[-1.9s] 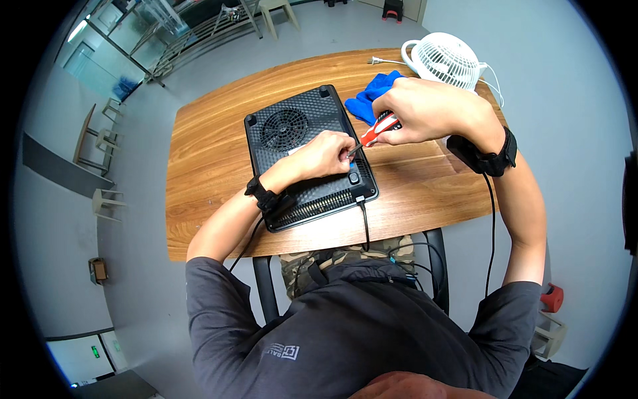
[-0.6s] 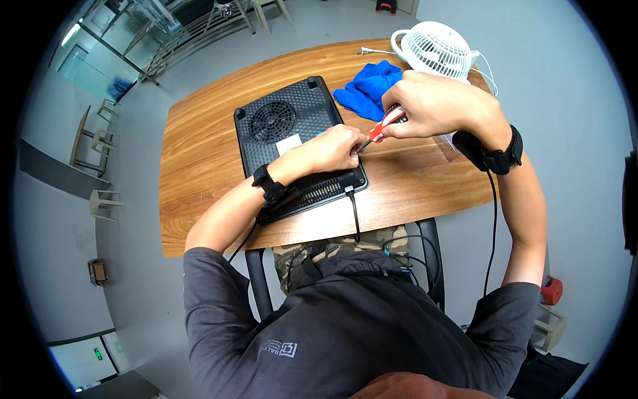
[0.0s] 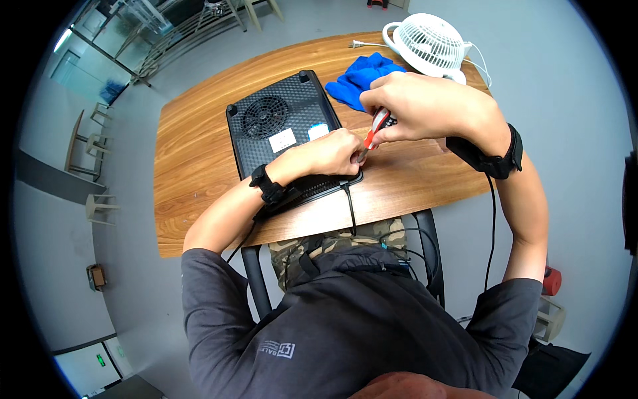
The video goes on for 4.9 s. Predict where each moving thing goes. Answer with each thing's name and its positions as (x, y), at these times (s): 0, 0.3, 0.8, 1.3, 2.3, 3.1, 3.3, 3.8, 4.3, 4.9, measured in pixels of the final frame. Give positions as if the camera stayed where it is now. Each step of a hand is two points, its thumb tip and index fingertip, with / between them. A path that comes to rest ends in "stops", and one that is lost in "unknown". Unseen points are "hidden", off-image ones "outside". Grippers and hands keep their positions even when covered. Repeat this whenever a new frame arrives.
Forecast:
red, white and black screwdriver: (375, 130) (371, 140) (363, 145) (355, 147) (358, 144) (354, 148) (360, 144) (353, 146) (354, 147) (364, 161)
left hand: (355, 164)/(356, 159) (356, 170)/(356, 166) (354, 173)/(354, 165) (354, 170)/(359, 160) (365, 170)/(370, 142) (359, 165)/(365, 146) (359, 168)/(362, 151) (357, 169)/(362, 155) (364, 169)/(365, 153) (372, 179)/(367, 162)
right hand: (379, 140)/(388, 116) (381, 143)/(375, 123) (367, 152)/(370, 131) (357, 151)/(368, 131) (363, 154)/(370, 133) (351, 148)/(363, 134) (365, 149)/(375, 136) (351, 155)/(357, 135) (360, 151)/(364, 143) (370, 170)/(383, 155)

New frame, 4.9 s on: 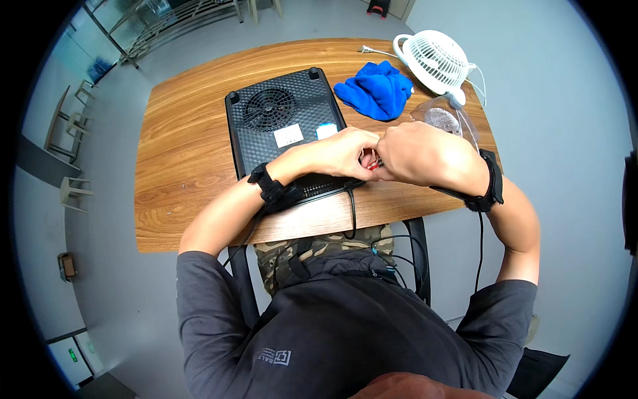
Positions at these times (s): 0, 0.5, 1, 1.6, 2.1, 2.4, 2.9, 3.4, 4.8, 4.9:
red, white and black screwdriver: (375, 164) (369, 156) (366, 152) (366, 157) (367, 153) (369, 159) (365, 158) (361, 156) (343, 125) (342, 123)
left hand: (380, 182)/(375, 165) (371, 175)/(371, 158) (366, 174)/(369, 155) (371, 178)/(373, 158) (369, 175)/(372, 158) (367, 173)/(368, 160) (366, 174)/(365, 157) (366, 178)/(365, 157) (181, 188)/(184, 182) (183, 187)/(185, 181)
right hand: (383, 173)/(394, 160) (372, 165)/(395, 151) (366, 156)/(382, 148) (370, 170)/(388, 156) (371, 163)/(389, 154) (370, 162)/(384, 149) (368, 159)/(380, 148) (364, 165)/(381, 152) (349, 137)/(388, 107) (346, 134)/(381, 104)

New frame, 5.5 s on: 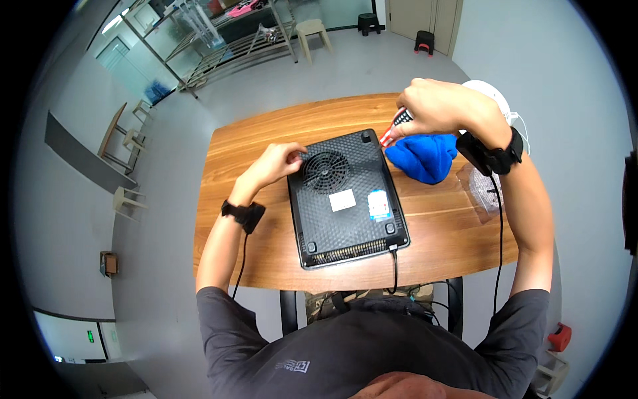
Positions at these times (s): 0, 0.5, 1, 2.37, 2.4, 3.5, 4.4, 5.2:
red, white and black screwdriver: (392, 130) (387, 101) (385, 101) (374, 104) (375, 104) (371, 109) stops
left hand: (299, 162)/(302, 155) (358, 128)/(355, 125) (368, 130)/(360, 125) (376, 130)/(365, 133) (376, 130)/(366, 133) (377, 119)/(370, 109) (371, 111)/(369, 109) (374, 111)/(369, 106)
right hand: (393, 141)/(423, 117) (392, 101)/(410, 89) (388, 102)/(406, 90) (372, 103)/(390, 94) (372, 103)/(390, 94) (365, 101)/(374, 100) (361, 104)/(368, 91) (363, 97)/(373, 96)

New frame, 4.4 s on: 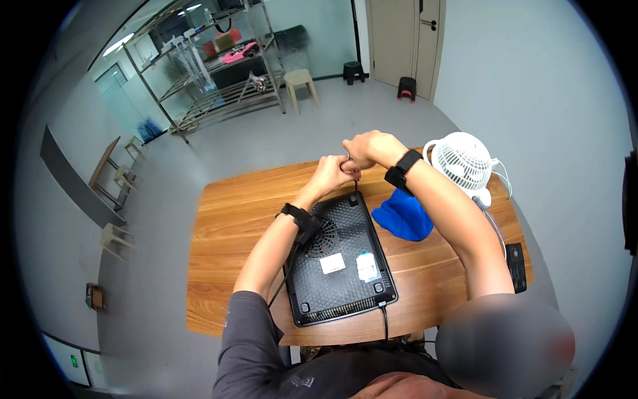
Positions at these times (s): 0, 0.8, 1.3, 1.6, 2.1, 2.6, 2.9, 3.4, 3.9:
left hand: (358, 175)/(356, 172) (361, 174)/(356, 169) (361, 173)/(353, 155) (361, 176)/(355, 163) (361, 174)/(357, 162) (360, 180)/(353, 160) (341, 223)/(334, 192) (343, 242)/(335, 198) (343, 240)/(335, 196)
right hand: (349, 168)/(355, 155) (350, 161)/(360, 159) (353, 163)/(361, 161) (348, 160)/(359, 161) (354, 164)/(365, 164) (351, 166)/(363, 162) (346, 168)/(365, 165) (345, 169)/(361, 168) (353, 175)/(356, 159)

